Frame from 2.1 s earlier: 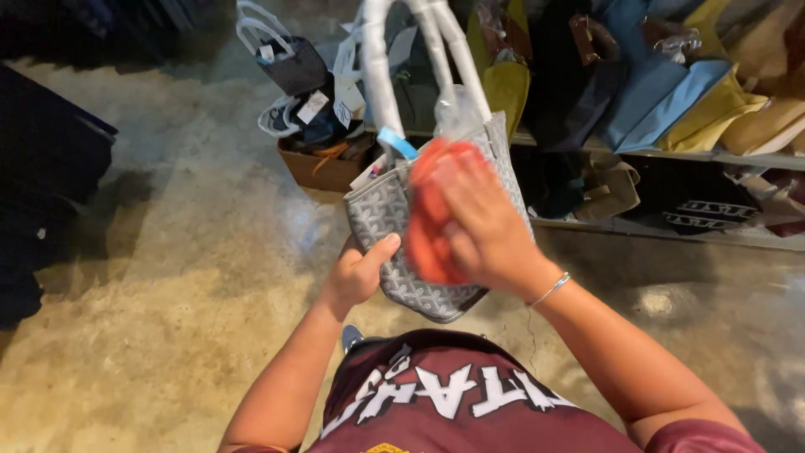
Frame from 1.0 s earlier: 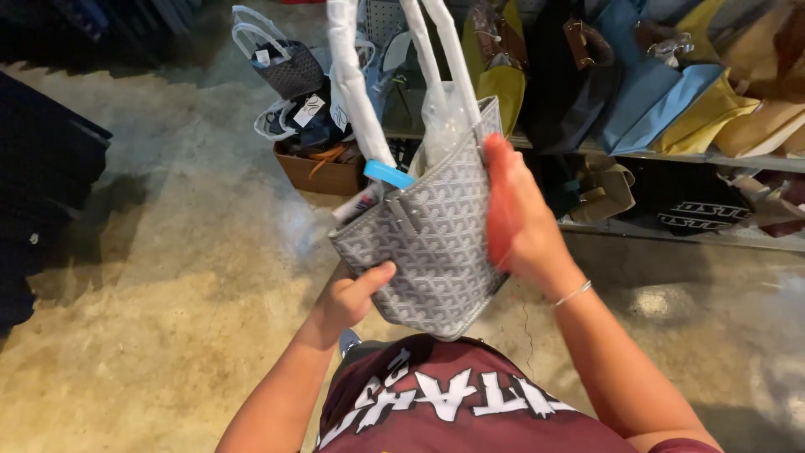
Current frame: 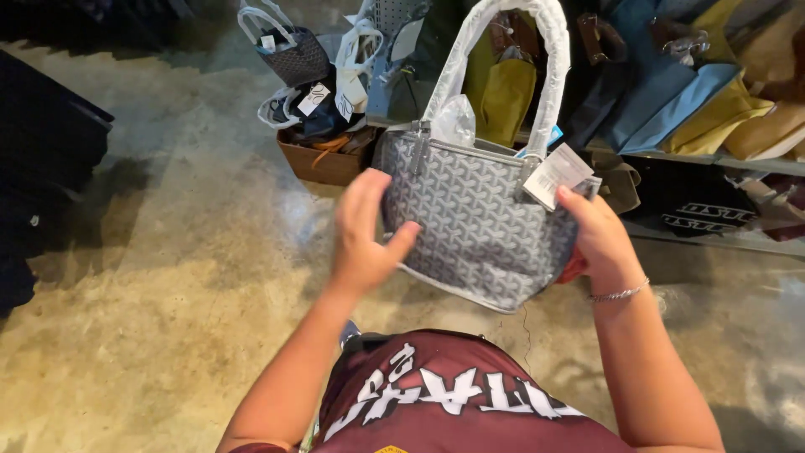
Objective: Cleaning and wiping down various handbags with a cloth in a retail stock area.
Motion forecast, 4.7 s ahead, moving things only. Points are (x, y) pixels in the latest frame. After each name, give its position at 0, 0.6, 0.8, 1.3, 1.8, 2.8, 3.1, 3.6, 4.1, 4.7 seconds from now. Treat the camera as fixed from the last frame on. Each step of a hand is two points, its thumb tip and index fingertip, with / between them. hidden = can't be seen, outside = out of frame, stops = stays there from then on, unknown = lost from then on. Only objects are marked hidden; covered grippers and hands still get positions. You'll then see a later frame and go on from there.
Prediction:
gray patterned tote bag: (478, 220) (454, 212) (445, 201) (447, 222) (524, 260) outside outside outside hidden hidden
orange cleaning cloth: (574, 264) (600, 183) (561, 182) (512, 189) (655, 288) hidden hidden outside hidden hidden
left hand: (422, 230)/(397, 181) (377, 233)/(393, 220) (387, 228)/(400, 215) (393, 253)/(412, 231) (461, 280)/(485, 256) (800, 441)/outside outside outside unknown
right hand: (560, 190)/(552, 191) (609, 172)/(612, 145) (555, 199)/(559, 159) (459, 224)/(492, 166) (593, 298)/(655, 268) (784, 440)/outside outside outside unknown

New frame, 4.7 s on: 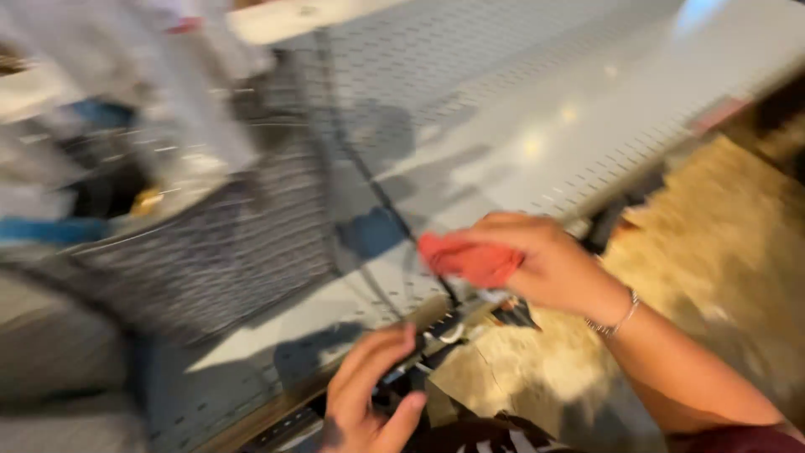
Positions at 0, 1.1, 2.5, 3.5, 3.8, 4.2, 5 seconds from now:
orange cleaning cloth: (469, 259) outside outside outside outside outside outside
left hand: (424, 400)/(412, 342) outside outside outside outside outside unknown
right hand: (480, 269)/(442, 235) outside outside outside outside outside outside

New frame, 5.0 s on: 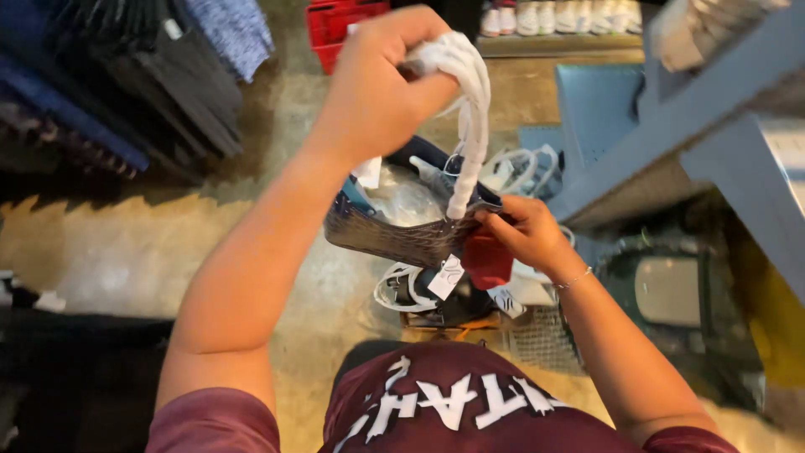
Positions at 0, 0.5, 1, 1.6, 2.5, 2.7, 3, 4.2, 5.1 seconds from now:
orange cleaning cloth: (487, 258) (575, 391) outside outside outside outside outside outside hidden
navy patterned tote bag: (409, 216) (478, 287) (574, 442) outside outside outside outside outside outside
left hand: (455, 74)/(460, 63) (395, 238)/(408, 178) (520, 390)/(547, 372) outside outside outside outside outside outside
right hand: (489, 220)/(483, 217) (615, 321)/(600, 322) outside outside outside outside outside outside unknown

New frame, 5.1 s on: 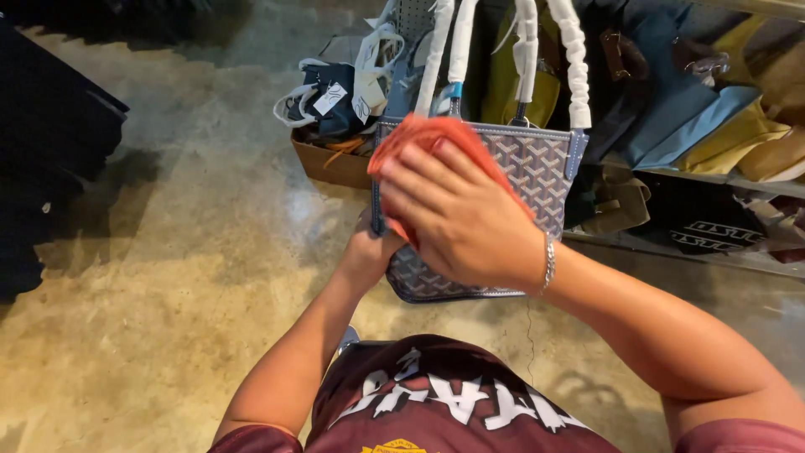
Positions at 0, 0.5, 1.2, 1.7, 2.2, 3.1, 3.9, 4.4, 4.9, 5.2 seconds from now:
orange cleaning cloth: (434, 170) (437, 201) (428, 166) (423, 199) (430, 209) (421, 217) (424, 212) (426, 224) (419, 227) (456, 244)
navy patterned tote bag: (484, 208) (460, 202) (480, 213) (479, 210) (449, 190) (466, 212) (484, 220) (478, 215) (479, 226) (462, 227)
left hand: (409, 231)/(413, 211) (353, 204)/(390, 194) (349, 206)/(399, 190) (344, 207)/(392, 190) (346, 199)/(381, 190) (348, 213)/(381, 203) (342, 221)/(401, 198) (358, 234)/(403, 217) (371, 253)/(402, 240) (379, 257)/(409, 250)
right hand: (419, 222)/(389, 167) (410, 257)/(393, 190) (397, 231)/(379, 164) (381, 259)/(367, 198) (405, 261)/(391, 194) (383, 267)/(369, 215) (378, 259)/(384, 222) (391, 261)/(381, 203) (401, 263)/(392, 211) (479, 255)/(479, 188)

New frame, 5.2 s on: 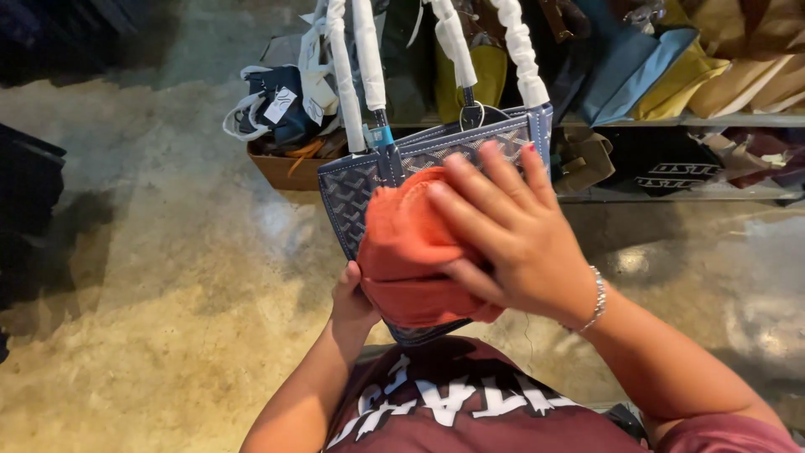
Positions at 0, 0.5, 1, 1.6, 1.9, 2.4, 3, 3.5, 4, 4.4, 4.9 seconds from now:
orange cleaning cloth: (421, 252) (424, 262) (443, 235) (426, 259) (425, 213) (459, 220) (429, 264) (420, 267) (439, 247) (411, 279) (440, 253)
navy patterned tote bag: (434, 220) (454, 221) (429, 215) (419, 198) (425, 208) (382, 201) (419, 192) (412, 197) (397, 214) (423, 217) (382, 226)
left hand: (354, 267)/(384, 253) (361, 262)/(390, 241) (349, 271)/(383, 238) (341, 260)/(375, 232) (352, 255)/(376, 233) (317, 264)/(342, 224) (339, 261)/(370, 233) (344, 260)/(372, 241) (336, 269)/(357, 233) (350, 269)/(379, 242) (304, 268)/(339, 221)
right hand: (448, 258)/(434, 190) (433, 289)/(415, 237) (422, 286)/(417, 212) (418, 291)/(402, 231) (414, 253)/(411, 181) (465, 255)/(478, 176) (419, 299)/(425, 224) (411, 299)/(413, 229) (434, 278)/(434, 219) (406, 323)/(389, 265) (431, 302)/(426, 232)

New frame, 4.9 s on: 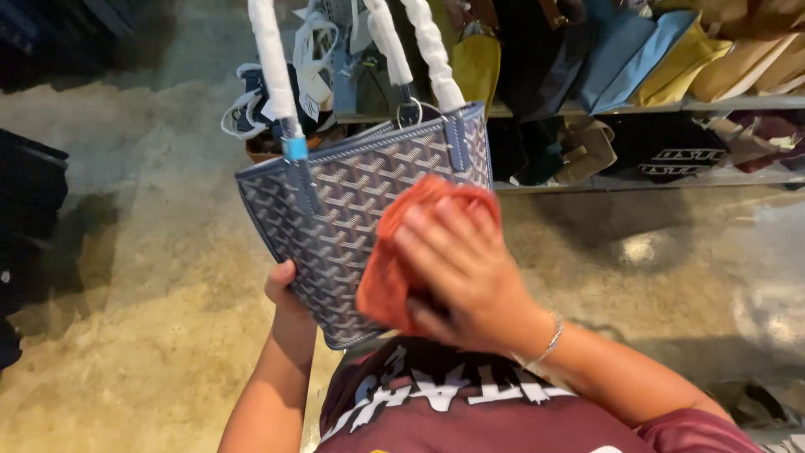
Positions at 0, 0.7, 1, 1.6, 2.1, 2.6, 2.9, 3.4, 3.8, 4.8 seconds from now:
orange cleaning cloth: (421, 252) (467, 214) (466, 234) (479, 232) (465, 228) (416, 274) (451, 224) (468, 218) (453, 208) (436, 256)
navy patterned tote bag: (367, 226) (381, 235) (382, 239) (382, 235) (396, 248) (420, 234) (409, 252) (402, 241) (377, 243) (363, 209)
left hand: (290, 271)/(325, 223) (290, 266)/(326, 216) (292, 265)/(329, 217) (306, 275)/(327, 243) (341, 265)/(375, 240) (357, 280)/(392, 236) (361, 280)/(377, 228) (354, 276)/(376, 231) (362, 275)/(342, 247) (389, 278)/(348, 227)
right hand: (415, 301)/(405, 231) (478, 254)/(445, 190) (474, 259)/(440, 208) (479, 251)/(479, 172) (449, 258)/(476, 182) (393, 321)/(376, 262) (420, 269)/(419, 194) (458, 244)/(466, 179) (440, 181)/(425, 153) (409, 298)/(420, 195)

